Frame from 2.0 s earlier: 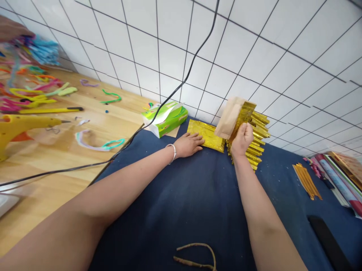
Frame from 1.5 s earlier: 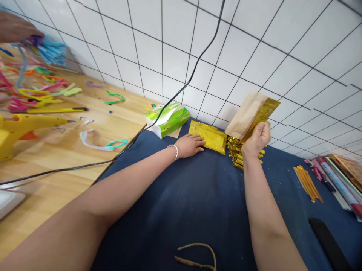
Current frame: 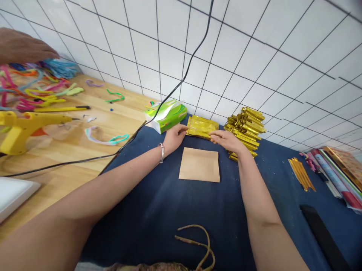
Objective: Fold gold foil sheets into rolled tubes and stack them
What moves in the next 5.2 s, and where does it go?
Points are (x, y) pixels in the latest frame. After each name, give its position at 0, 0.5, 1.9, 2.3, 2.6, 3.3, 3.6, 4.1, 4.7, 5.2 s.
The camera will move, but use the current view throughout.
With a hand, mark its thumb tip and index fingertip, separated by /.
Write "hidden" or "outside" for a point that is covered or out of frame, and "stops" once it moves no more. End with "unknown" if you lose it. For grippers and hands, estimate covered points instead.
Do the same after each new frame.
gold foil sheet with tan paper backing: (200, 165) (199, 163) (197, 160) (198, 160) (197, 161) (197, 160) stops
left hand: (185, 132)/(188, 129) (192, 170)/(199, 158) (173, 164)/(190, 161) (184, 164)/(187, 163) (184, 165)/(184, 163) (185, 154)/(180, 157) (189, 151)/(183, 151) (187, 154)/(185, 151) (188, 150)/(188, 146) (185, 145)/(186, 147)
right hand: (212, 137)/(209, 136) (199, 173)/(196, 159) (212, 172)/(206, 168) (210, 170)/(207, 173) (209, 172)/(208, 174) (211, 164)/(210, 167) (211, 163)/(212, 164) (210, 163)/(210, 158) (213, 162)/(214, 153) (213, 162)/(213, 160)

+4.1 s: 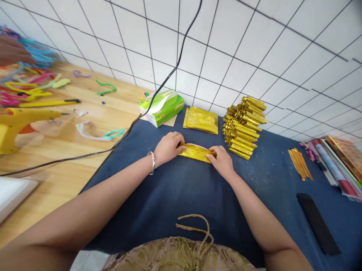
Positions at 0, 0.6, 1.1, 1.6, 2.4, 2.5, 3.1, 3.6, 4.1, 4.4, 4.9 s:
left hand: (186, 147)/(184, 144) (186, 144)/(187, 139) (183, 139)/(184, 140) (183, 140)/(185, 140) (188, 153)/(193, 152) (187, 153)/(197, 150) (196, 177)/(198, 156) (189, 176)/(193, 153) (184, 174)/(190, 155) (186, 174)/(190, 156) (184, 172)/(185, 157)
right hand: (210, 156)/(210, 151) (212, 155)/(213, 146) (212, 155)/(212, 153) (215, 153)/(213, 155) (210, 152)/(211, 154) (211, 152)/(210, 154) (207, 156)/(205, 148) (182, 182)/(191, 157) (184, 179)/(191, 158) (196, 178)/(197, 161) (205, 180)/(204, 164)

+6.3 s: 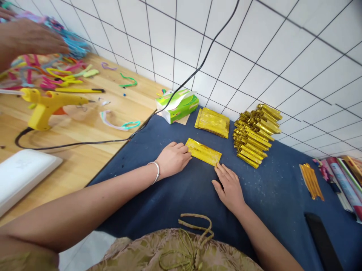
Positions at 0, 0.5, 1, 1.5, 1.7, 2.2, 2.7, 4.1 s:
left hand: (191, 158)/(188, 158) (191, 158)/(187, 159) (192, 160)/(191, 157) (191, 161)/(192, 156) (191, 162)/(193, 156) (193, 160)/(188, 158) (206, 171)/(211, 156) unknown
right hand: (216, 181)/(215, 168) (216, 182)/(215, 168) (216, 183)/(215, 169) (217, 183)/(216, 169) (217, 183)/(215, 169) (216, 184)/(216, 170) (216, 184)/(215, 170) (221, 126)/(222, 131)

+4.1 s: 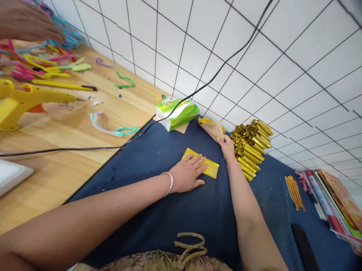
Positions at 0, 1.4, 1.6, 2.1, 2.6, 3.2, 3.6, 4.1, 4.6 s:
right hand: (219, 137)/(220, 142) (199, 178)/(204, 160) (196, 179)/(205, 160) (196, 181)/(205, 163) (197, 180)/(207, 164) (197, 178)/(205, 161) unknown

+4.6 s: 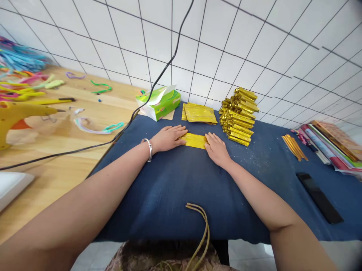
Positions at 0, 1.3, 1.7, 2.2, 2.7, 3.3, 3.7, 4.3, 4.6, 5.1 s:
left hand: (186, 141)/(189, 131) (180, 142)/(183, 128) (181, 142)/(183, 129) (180, 142)/(183, 129) (181, 143)/(184, 129) (181, 143)/(184, 128) (180, 143)/(183, 128) (180, 142)/(182, 126) (176, 149)/(180, 132) (173, 153)/(177, 150)
right hand: (207, 144)/(206, 135) (212, 149)/(213, 137) (212, 149)/(214, 136) (212, 149)/(218, 134) (212, 148)/(217, 134) (211, 149)/(218, 133) (211, 148)/(215, 135) (212, 150)/(217, 133) (212, 151)/(213, 135) (210, 157)/(202, 151)

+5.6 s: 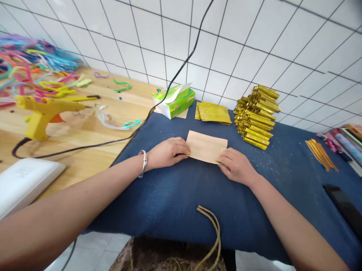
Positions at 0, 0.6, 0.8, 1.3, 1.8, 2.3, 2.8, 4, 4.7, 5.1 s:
left hand: (188, 156)/(192, 157) (190, 158)/(192, 158) (191, 155)/(191, 157) (192, 150)/(189, 152) (192, 151)/(187, 152) (192, 150)/(189, 150) (192, 150)/(189, 149) (193, 159)/(200, 160) (202, 172)/(207, 160) (201, 172)/(203, 161)
right hand: (222, 166)/(217, 164) (219, 168)/(220, 168) (219, 164)/(220, 167) (219, 159)/(223, 164) (218, 158)/(223, 161) (219, 158)/(222, 161) (218, 158)/(222, 161) (219, 158)/(223, 159) (221, 161)/(215, 155) (201, 182)/(203, 159)

